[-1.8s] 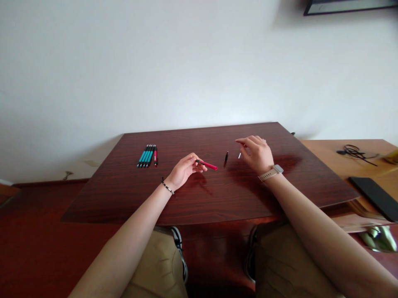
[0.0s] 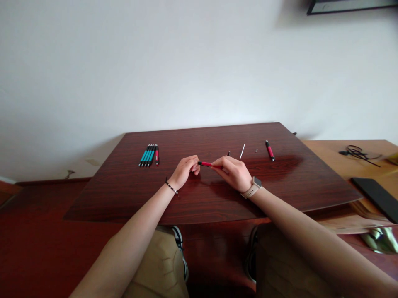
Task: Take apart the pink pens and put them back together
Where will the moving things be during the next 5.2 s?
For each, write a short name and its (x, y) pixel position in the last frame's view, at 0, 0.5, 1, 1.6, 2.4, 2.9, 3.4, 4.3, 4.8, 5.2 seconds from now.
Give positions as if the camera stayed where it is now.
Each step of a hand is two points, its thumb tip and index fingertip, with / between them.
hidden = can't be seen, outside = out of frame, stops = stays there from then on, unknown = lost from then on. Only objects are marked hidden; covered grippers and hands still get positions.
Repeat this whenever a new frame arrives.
pink pen barrel: (209, 165) (211, 164) (210, 164) (210, 164) (211, 164) (212, 166) (213, 165) (217, 157) (211, 160) (212, 165)
left hand: (199, 158)/(194, 169) (199, 158)/(196, 167) (199, 156)/(196, 167) (199, 155)/(195, 169) (201, 158)/(197, 167) (195, 152)/(192, 164) (196, 153)/(195, 162) (194, 152)/(194, 162) (193, 152)/(194, 161) (202, 160)/(205, 167)
right hand: (214, 169)/(213, 170) (214, 167)/(214, 167) (214, 168)/(214, 167) (214, 168)/(214, 167) (214, 168)/(214, 167) (214, 168)/(211, 168) (214, 167)/(212, 166) (219, 157)/(215, 160) (216, 159)/(216, 163) (210, 166)/(210, 167)

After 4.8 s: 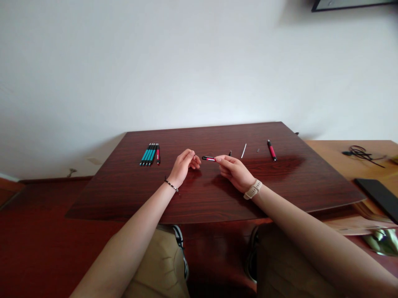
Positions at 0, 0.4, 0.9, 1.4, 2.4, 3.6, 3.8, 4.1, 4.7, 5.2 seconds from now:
pink pen barrel: (213, 160) (213, 165) (208, 170) (206, 179) (208, 180) stops
left hand: (195, 152)/(195, 160) (204, 159)/(206, 166) (207, 162)/(203, 170) (209, 165)/(203, 175) (211, 169)/(202, 177) stops
right hand: (217, 158)/(217, 163) (211, 166)/(211, 166) (214, 163)/(209, 164) (207, 171)/(209, 171) (210, 173)/(211, 173) (236, 148)/(236, 148) (236, 148)/(236, 148) (241, 146)/(239, 143) (256, 152)/(260, 148) (252, 151)/(254, 149)

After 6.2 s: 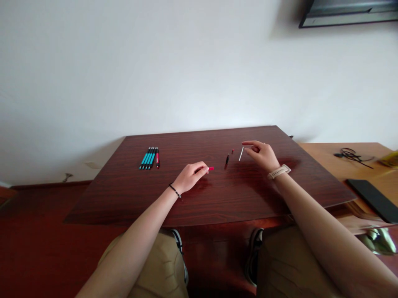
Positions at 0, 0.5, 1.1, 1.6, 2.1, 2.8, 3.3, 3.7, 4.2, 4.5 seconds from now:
pink pen barrel: (209, 170) (208, 164) (203, 166) (193, 163) (194, 163) (197, 163) (198, 161) (203, 158) (212, 148) (220, 145)
black pen grip section: (227, 161) (226, 162) (207, 161) (194, 160) (197, 161) (201, 163) (201, 162) (206, 159) (215, 148) hidden
small white pen part: hidden hidden hidden hidden hidden (210, 165) (210, 164) (216, 159) (222, 151) hidden
silver pen tip: (228, 155) (221, 157) (211, 160) (198, 158) hidden hidden hidden hidden hidden hidden
left hand: (209, 168)/(206, 176) (206, 165)/(207, 171) (210, 169)/(209, 168) (195, 164)/(192, 167) unknown
right hand: (246, 149)/(243, 144) (225, 158)/(226, 158) (207, 164)/(207, 164) (217, 162)/(210, 160) (214, 162)/(214, 163) (212, 161)/(213, 165) (210, 164)/(210, 166) (216, 160)/(212, 164) (210, 171)/(211, 174) (208, 174)/(209, 177)

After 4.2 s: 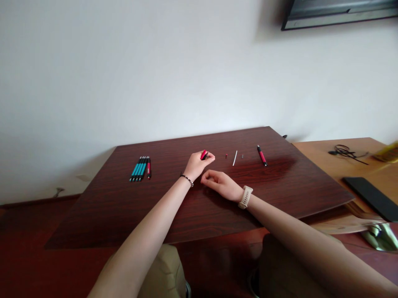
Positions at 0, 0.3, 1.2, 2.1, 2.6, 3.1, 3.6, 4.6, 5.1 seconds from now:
pink pen barrel: (204, 155) (213, 150) (215, 154) (213, 155) (215, 156) (214, 155) (212, 151) (214, 154) (206, 150)
small white pen part: hidden hidden hidden hidden hidden hidden (225, 150) (221, 156) (221, 156)
left hand: (214, 158)/(214, 159) (220, 153)/(221, 155) (217, 156)/(216, 157) (216, 157)/(215, 156) (212, 158)/(211, 156) (212, 156)/(213, 154) (215, 153)/(213, 152) (214, 153)/(214, 154) (208, 151)/(210, 152)
right hand: (202, 181)/(204, 184) (200, 184)/(202, 187) (201, 186)/(201, 188) (220, 175)/(216, 173) (222, 168)/(216, 166) (221, 168)/(218, 164) (225, 151)/(225, 150) (222, 157)/(219, 151) (229, 157)/(226, 148)

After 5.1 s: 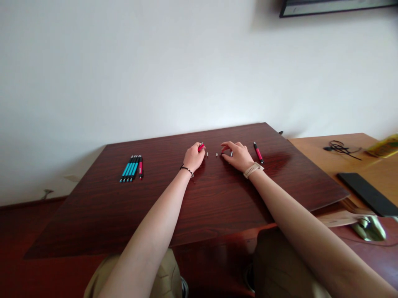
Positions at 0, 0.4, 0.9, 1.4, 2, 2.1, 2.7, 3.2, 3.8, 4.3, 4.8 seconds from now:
pink pen barrel: (201, 148) (200, 148) (200, 149) (200, 148) (200, 148) (200, 148) (194, 144) (195, 180) (194, 173) stops
silver pen tip: hidden hidden hidden hidden hidden hidden (195, 137) (205, 175) (205, 170) stops
left hand: (203, 149)/(205, 150) (203, 148)/(205, 151) (203, 148)/(204, 151) (203, 147)/(204, 150) (203, 147)/(204, 151) (203, 147)/(204, 151) (196, 145)/(201, 144) (203, 180)/(205, 180) (202, 174)/(203, 175) (201, 172)/(199, 184) (199, 171)/(197, 179)
right hand: (225, 155)/(222, 146) (224, 153)/(221, 145) (226, 154)/(223, 145) (231, 158)/(233, 144) (238, 155)/(236, 144) (238, 155)/(236, 144) (238, 150)/(233, 142) (205, 175)/(205, 174) (206, 174)/(207, 173) (207, 175)/(209, 175) (208, 173)/(209, 171)

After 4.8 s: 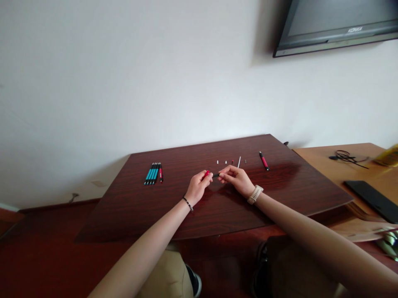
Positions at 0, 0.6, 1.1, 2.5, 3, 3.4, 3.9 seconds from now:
pink pen barrel: (206, 175) (206, 176) (205, 174) (205, 174) (204, 173) (199, 170) (198, 169)
black pen grip section: (215, 175) (215, 175) (214, 176) (212, 179) (201, 177) (196, 174) (195, 174)
silver pen tip: (220, 175) (220, 174) (219, 175) (215, 181) (218, 178) (219, 175) (222, 151)
left hand: (212, 174)/(210, 182) (212, 174)/(210, 179) (211, 173)/(210, 179) (211, 174)/(211, 175) (210, 172)/(211, 174) (206, 171)/(204, 172) (205, 169)/(202, 173)
right hand: (221, 176)/(221, 175) (220, 175)/(221, 174) (220, 175)/(221, 174) (216, 181)/(215, 181) (217, 180)/(215, 180) (222, 178)/(220, 177) (225, 153)/(223, 152)

